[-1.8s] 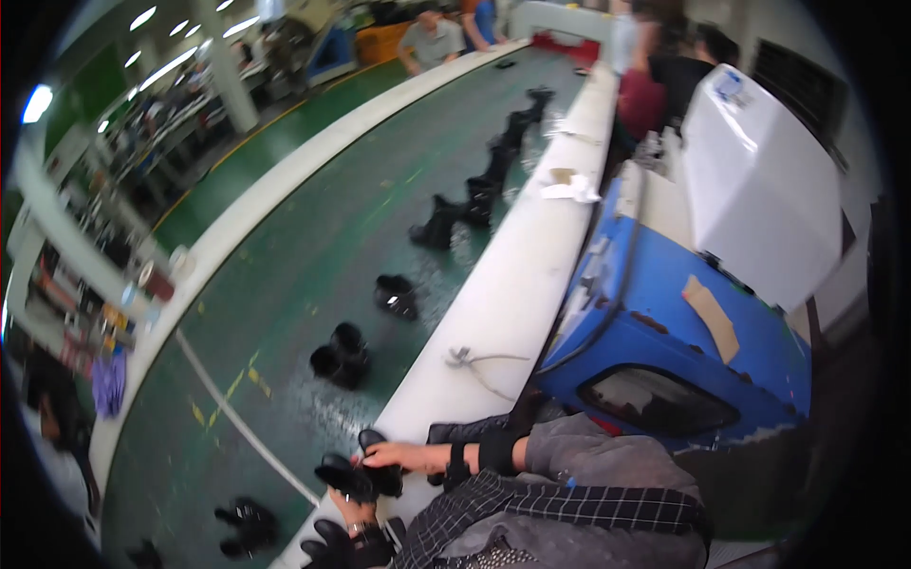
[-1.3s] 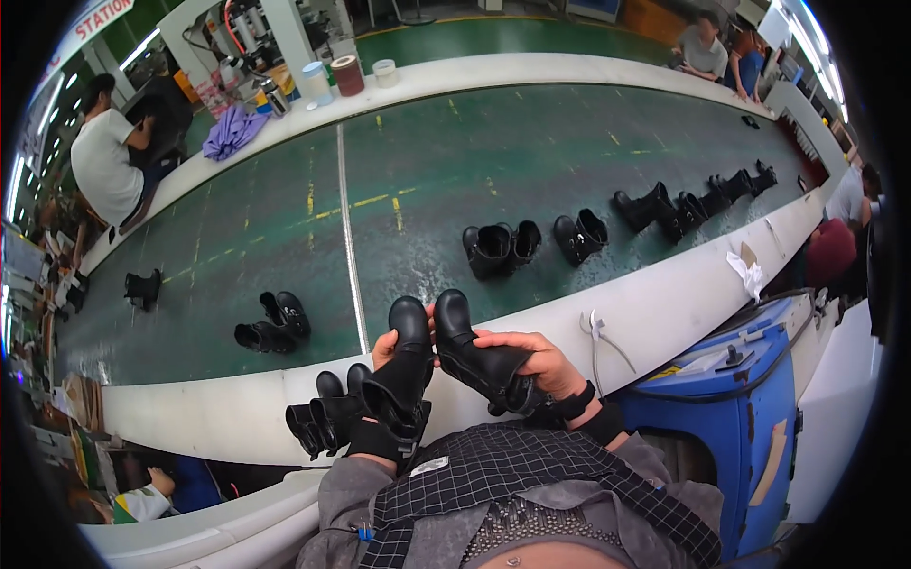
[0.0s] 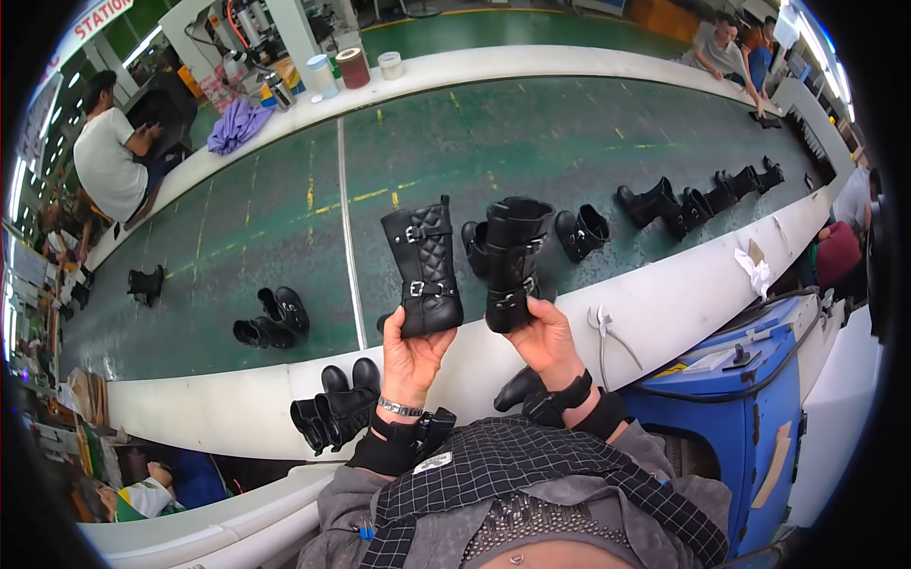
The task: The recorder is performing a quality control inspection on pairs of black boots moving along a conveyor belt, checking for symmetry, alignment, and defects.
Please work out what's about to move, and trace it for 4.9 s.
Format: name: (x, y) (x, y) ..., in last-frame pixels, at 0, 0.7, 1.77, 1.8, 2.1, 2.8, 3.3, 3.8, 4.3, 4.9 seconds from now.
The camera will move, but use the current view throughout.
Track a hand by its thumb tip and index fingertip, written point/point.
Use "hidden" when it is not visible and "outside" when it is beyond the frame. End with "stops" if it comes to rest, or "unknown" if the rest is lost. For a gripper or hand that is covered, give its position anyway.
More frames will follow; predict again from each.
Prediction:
black buckled boot: (424, 273) (436, 280) (440, 279) (440, 278) (443, 278) (448, 297) (463, 305) (410, 341) (412, 349) (483, 355)
black buckled boot: (514, 265) (507, 269) (512, 267) (512, 267) (509, 265) (499, 288) (502, 298) (561, 311) (564, 314) (532, 341)
left hand: (399, 309)/(427, 297) (413, 314)/(435, 306) (419, 313)/(440, 303) (419, 314)/(440, 303) (421, 316)/(439, 303) (427, 317)/(468, 325) (439, 317)/(473, 320) (439, 328)/(464, 332) (471, 340)/(465, 331) (473, 345)/(454, 334)
right hand: (532, 300)/(514, 289) (522, 304)/(509, 300) (522, 303)/(512, 297) (521, 304)/(513, 296) (521, 306)/(514, 295) (528, 305)/(487, 323) (515, 315)/(481, 331) (536, 310)/(495, 332) (545, 309)/(505, 340) (512, 358)/(506, 344)

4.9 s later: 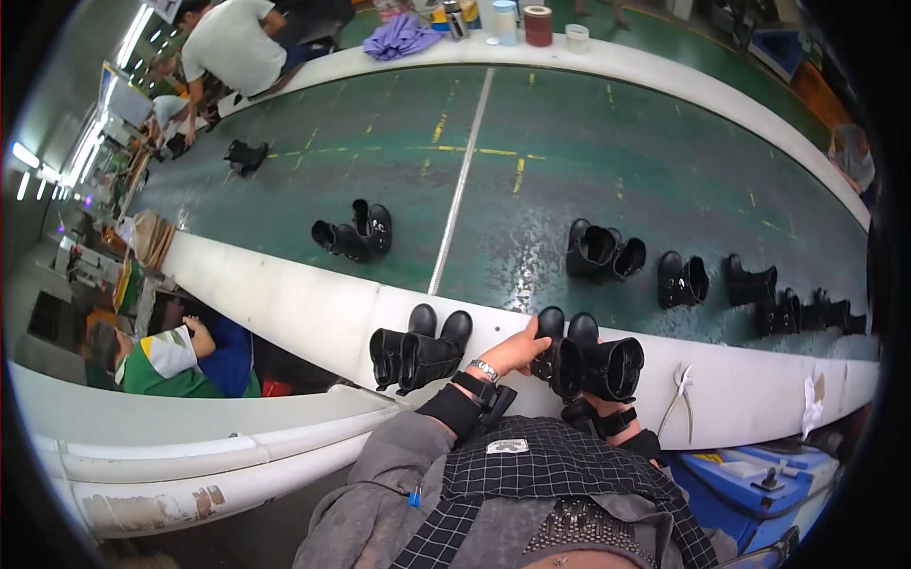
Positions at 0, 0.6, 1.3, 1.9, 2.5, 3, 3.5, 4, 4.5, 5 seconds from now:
black buckled boot: (604, 361) (617, 366) (625, 364) (639, 372) (656, 360) (649, 355) (655, 360) (638, 278) stops
black buckled boot: (339, 240) (352, 232) (445, 244) (473, 258) (468, 223) (583, 363) (582, 346) (541, 263) (563, 258) (563, 259)
black buckled boot: (373, 226) (373, 226) (475, 227) (558, 252) stops
left hand: (552, 339)/(537, 319) (354, 208)/(331, 201) (443, 225)/(431, 234) (425, 231)/(434, 217) (469, 233)/(479, 221) (599, 344)/(615, 339) (602, 315)/(604, 288) (513, 272)/(538, 258) (530, 285)/(554, 280) (530, 287)/(551, 281)
right hand: (578, 368)/(579, 352) (615, 359)/(603, 351) (598, 366)/(603, 346) (595, 372)/(609, 356) (656, 332)/(624, 321) (652, 326)/(629, 313) (657, 308)/(640, 289) (678, 304)/(662, 289) (659, 324)/(639, 309) (657, 324)/(640, 312)

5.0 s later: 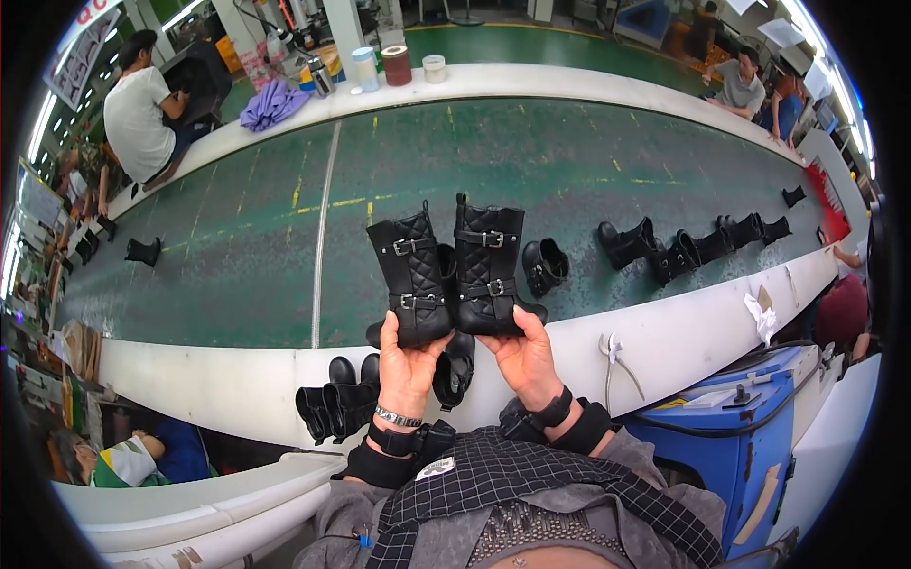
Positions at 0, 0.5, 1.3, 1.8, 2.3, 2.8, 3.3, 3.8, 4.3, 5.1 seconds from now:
black buckled boot: (490, 269) (486, 269) (489, 263) (493, 270) (493, 269) (491, 264) (485, 270) (462, 290) (405, 329) (281, 276)
black buckled boot: (413, 279) (413, 279) (410, 272) (413, 277) (414, 275) (414, 272) (416, 279) (394, 299) (347, 332) (296, 305)
right hand: (520, 308)/(501, 303) (517, 309)/(494, 301) (521, 301)/(499, 295) (522, 308)/(500, 302) (522, 307)/(500, 301) (520, 302)/(499, 296) (519, 310)/(497, 299) (507, 304)/(479, 296) (396, 318)/(386, 256) (290, 284)/(288, 273)

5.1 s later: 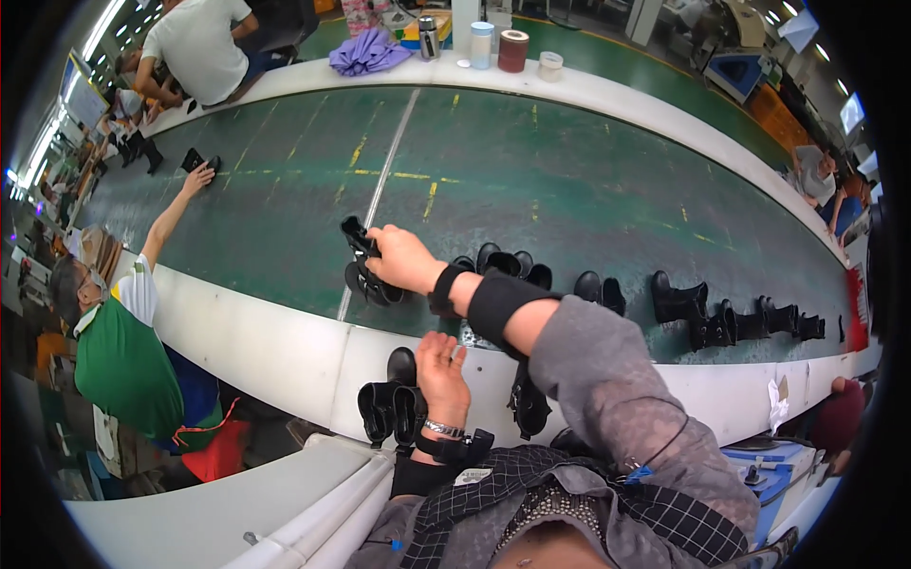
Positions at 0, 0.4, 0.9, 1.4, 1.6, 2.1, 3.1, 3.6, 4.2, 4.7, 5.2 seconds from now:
black buckled boot: (364, 248) (386, 278) (406, 252) stops
black buckled boot: (461, 266) (461, 266) (461, 266) (445, 286) (442, 284) (436, 292) (660, 355) (657, 388) (635, 424) (670, 392) (676, 379)
black buckled boot: (497, 263) (497, 263) (497, 263) (497, 263) (497, 263) (497, 263) (474, 270) (483, 264) (480, 264) (524, 305) (510, 302)
black buckled boot: (534, 273) (534, 273) (534, 273) (534, 273) (534, 273) (534, 273) (534, 273) (534, 273) (520, 279) (570, 325) (570, 325)
left hand: (431, 341)/(434, 332) (448, 349)/(449, 342) (452, 342)/(447, 335) (456, 308)/(418, 290) (447, 288)/(432, 283) (429, 295)/(424, 301) (477, 273)/(466, 266) (495, 267)/(470, 254) (492, 290)/(479, 280) (535, 316)/(529, 313) (492, 309)/(486, 321)
right hand: (374, 259)/(373, 246) (408, 303)/(404, 268) (570, 347)/(566, 342) (598, 366)/(596, 360) (544, 359)/(542, 348) (477, 353)/(483, 322) (666, 332)/(625, 324) (659, 365)/(640, 360) (647, 406)/(644, 398) (684, 371)/(673, 358) (673, 341)/(638, 341)

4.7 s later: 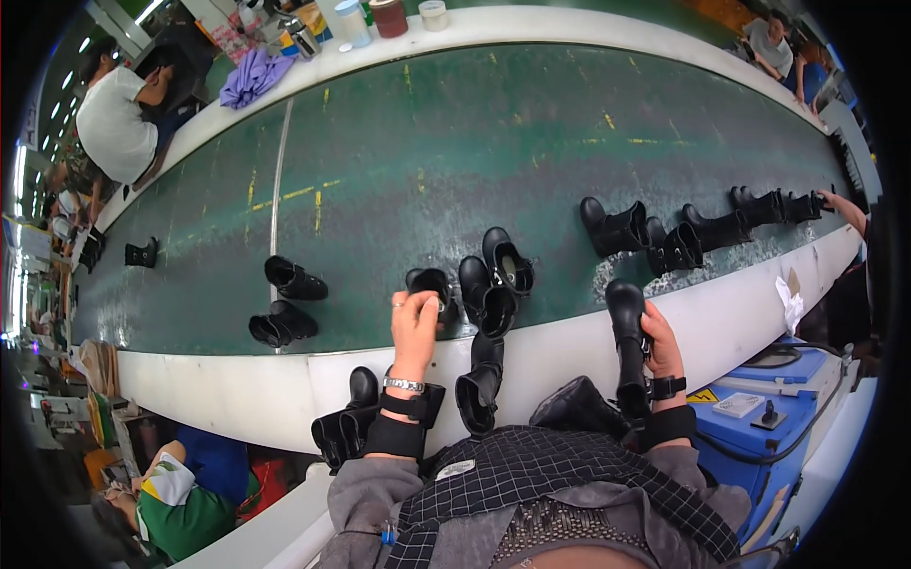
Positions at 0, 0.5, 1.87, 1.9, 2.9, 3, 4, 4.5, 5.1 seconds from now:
black buckled boot: (480, 384) (480, 384) (480, 384) (480, 384) (480, 384) (480, 384) (480, 384) (480, 384) (496, 361)
black buckled boot: (628, 346) (622, 349) (629, 372) (626, 370) (643, 358) (642, 357) (645, 353) (669, 381) (669, 381)
black buckled boot: (430, 292) (404, 297) (591, 357) (588, 355) (609, 373) (609, 373) (609, 373) (609, 373) (618, 375)
black buckled boot: (485, 297) (485, 297) (485, 297) (485, 297) (485, 297) (469, 307) (458, 344) (508, 437) (568, 492)
left hand: (439, 302)/(436, 298) (383, 313)/(381, 327) (591, 404)/(586, 384) (591, 404)/(589, 377) (441, 330)/(431, 290) (464, 346)/(445, 309) (434, 336)/(423, 324) (475, 419)/(465, 426) (525, 378)/(512, 366)
right hand: (643, 316)/(628, 301) (610, 291)/(557, 306) (620, 342)/(607, 345) (622, 338)/(607, 342) (638, 351)/(632, 351) (640, 347)/(635, 347) (648, 345)/(647, 337) (668, 366)/(664, 371) (608, 412)/(613, 392)

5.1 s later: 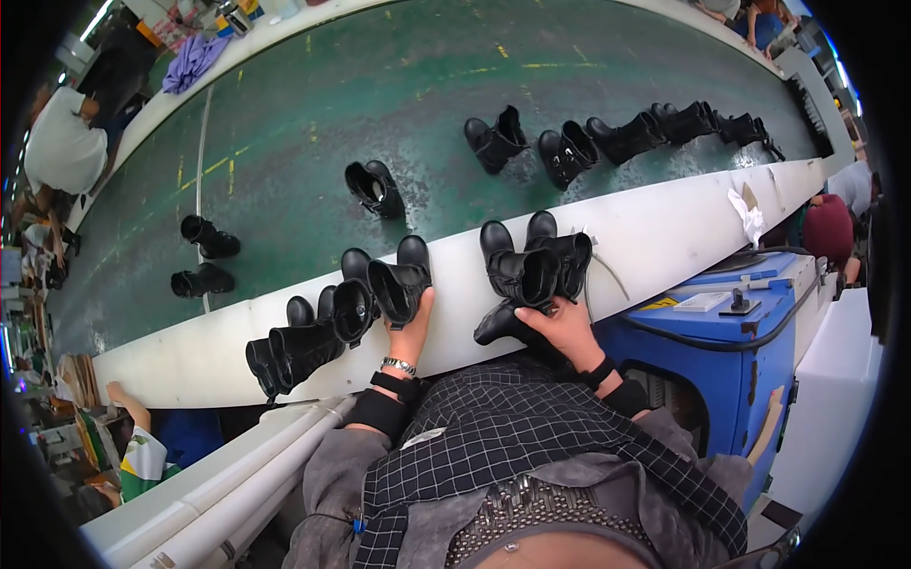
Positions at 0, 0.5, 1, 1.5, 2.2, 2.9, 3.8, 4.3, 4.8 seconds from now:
black buckled boot: (401, 283) (415, 281) (389, 275) (365, 294) (484, 316) (447, 312) (417, 306) (375, 194) (385, 194)
black buckled boot: (518, 266) (511, 264) (516, 250) (495, 223) (523, 224) (504, 211) (499, 275) (481, 166) (475, 167)
left hand: (431, 296)/(418, 287) (413, 294)/(428, 270) (386, 289)/(419, 247) (419, 304)/(381, 249) (447, 352)/(468, 263) (427, 249)/(431, 232) (404, 226)/(442, 234) (354, 243)/(370, 222) (359, 241)/(377, 223)
right hand: (522, 316)/(529, 298) (498, 305)/(519, 276) (513, 253)/(512, 245) (522, 243)/(484, 226) (511, 256)/(479, 238) (519, 245)/(485, 217) (507, 239)/(475, 205) (527, 190)/(488, 196) (511, 197)/(481, 207)

